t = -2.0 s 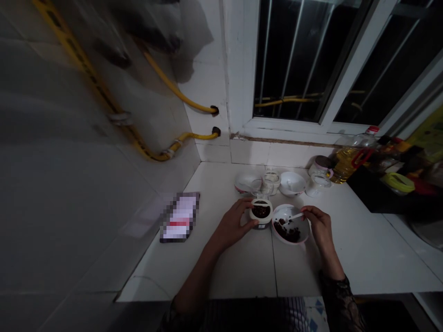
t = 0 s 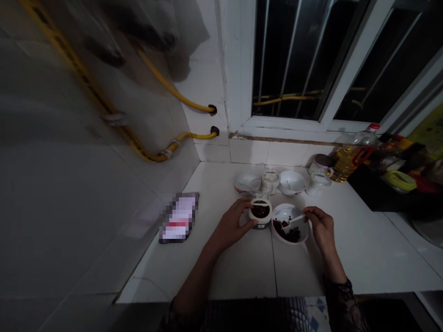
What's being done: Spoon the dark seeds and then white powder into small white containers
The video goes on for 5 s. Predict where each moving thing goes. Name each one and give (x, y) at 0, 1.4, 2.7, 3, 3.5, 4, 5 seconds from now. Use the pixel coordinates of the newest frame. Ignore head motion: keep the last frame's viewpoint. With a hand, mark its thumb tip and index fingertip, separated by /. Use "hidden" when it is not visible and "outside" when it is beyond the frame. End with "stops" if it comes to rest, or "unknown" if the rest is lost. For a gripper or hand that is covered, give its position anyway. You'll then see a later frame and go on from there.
small white plastic spoon: (295, 219) (272, 208) (294, 216) (294, 216) (295, 216) (296, 214) (275, 205)
right hand: (306, 211)/(303, 214) (286, 211)/(276, 209) (304, 210)/(301, 211) (305, 209)/(302, 210) (303, 209)/(301, 210) (306, 208)/(303, 209) (287, 201)/(281, 201)

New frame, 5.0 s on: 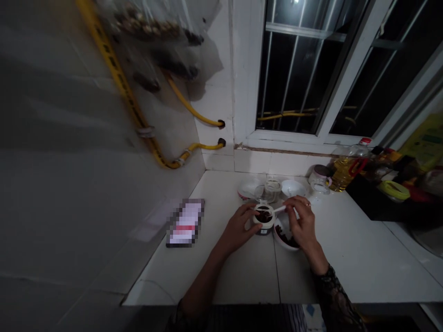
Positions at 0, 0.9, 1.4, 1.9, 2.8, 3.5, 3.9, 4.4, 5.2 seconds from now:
small white plastic spoon: (278, 210) (292, 217) (290, 227) (295, 222) (274, 211) (298, 232) (295, 227) (298, 223) (286, 209)
right hand: (289, 206)/(282, 206) (300, 216)/(295, 218) (296, 219)/(292, 221) (304, 214)/(300, 216) (288, 214)/(277, 213) (304, 224)/(297, 227) (305, 218)/(300, 220) (307, 216)/(304, 217) (301, 210)/(294, 208)

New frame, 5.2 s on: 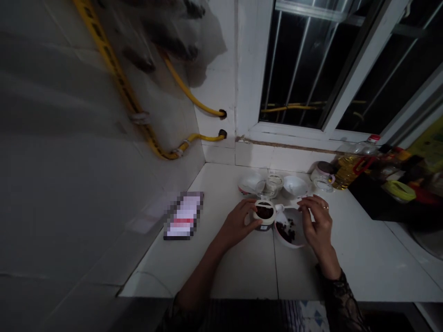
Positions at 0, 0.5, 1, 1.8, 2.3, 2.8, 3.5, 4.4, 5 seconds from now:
small white plastic spoon: (288, 207) (289, 225) (297, 221) (300, 217) (276, 207) (298, 213) (294, 218) (290, 225) (298, 219)
right hand: (304, 208)/(297, 206) (297, 217)/(292, 220) (307, 214)/(304, 216) (310, 210)/(307, 212) (288, 207)/(279, 207) (307, 209)/(301, 209) (304, 211)/(300, 213) (298, 216)/(294, 219) (307, 212)/(305, 214)

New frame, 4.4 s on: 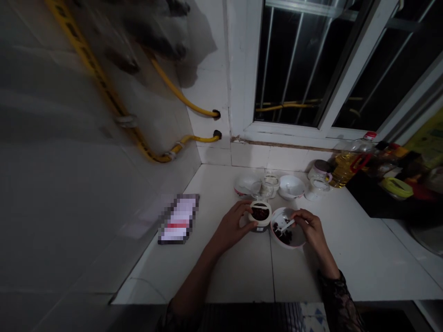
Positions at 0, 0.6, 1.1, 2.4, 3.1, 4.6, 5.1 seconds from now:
small white plastic spoon: (287, 226) (294, 219) (285, 206) (269, 209) (290, 222) (296, 227) (281, 207)
right hand: (294, 216)/(290, 219) (303, 212)/(301, 213) (299, 200)/(294, 202) (288, 215)/(272, 211) (305, 224)/(292, 220) (308, 220)/(306, 222) (295, 203)/(289, 204)

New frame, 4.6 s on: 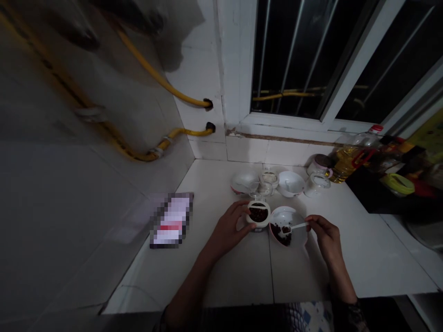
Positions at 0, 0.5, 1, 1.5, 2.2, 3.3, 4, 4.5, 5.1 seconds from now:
small white plastic spoon: (296, 227) (281, 208) (293, 217) (287, 225) (293, 222) (302, 225) (292, 226) (295, 219) (270, 211)
right hand: (309, 220)/(306, 222) (296, 205)/(290, 206) (307, 215)/(301, 214) (296, 217)/(293, 222) (304, 215)/(301, 217) (314, 219)/(307, 219) (305, 219)/(301, 221) (308, 213)/(304, 214) (284, 211)/(274, 211)

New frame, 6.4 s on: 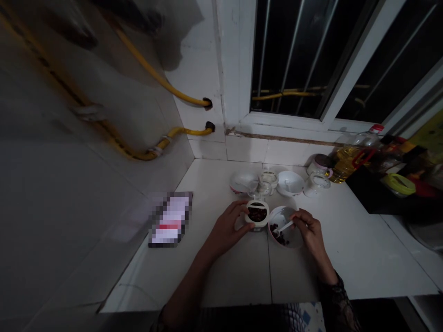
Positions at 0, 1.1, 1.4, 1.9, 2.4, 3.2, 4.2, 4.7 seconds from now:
small white plastic spoon: (285, 227) (293, 218) (282, 212) (265, 210) (296, 219) (286, 225) (295, 223) (295, 217)
right hand: (293, 217)/(290, 221) (303, 213)/(301, 213) (295, 206)/(292, 207) (281, 213)/(269, 213) (306, 216)/(300, 214) (295, 217)/(294, 219) (307, 218)/(305, 218) (308, 212)/(305, 211)

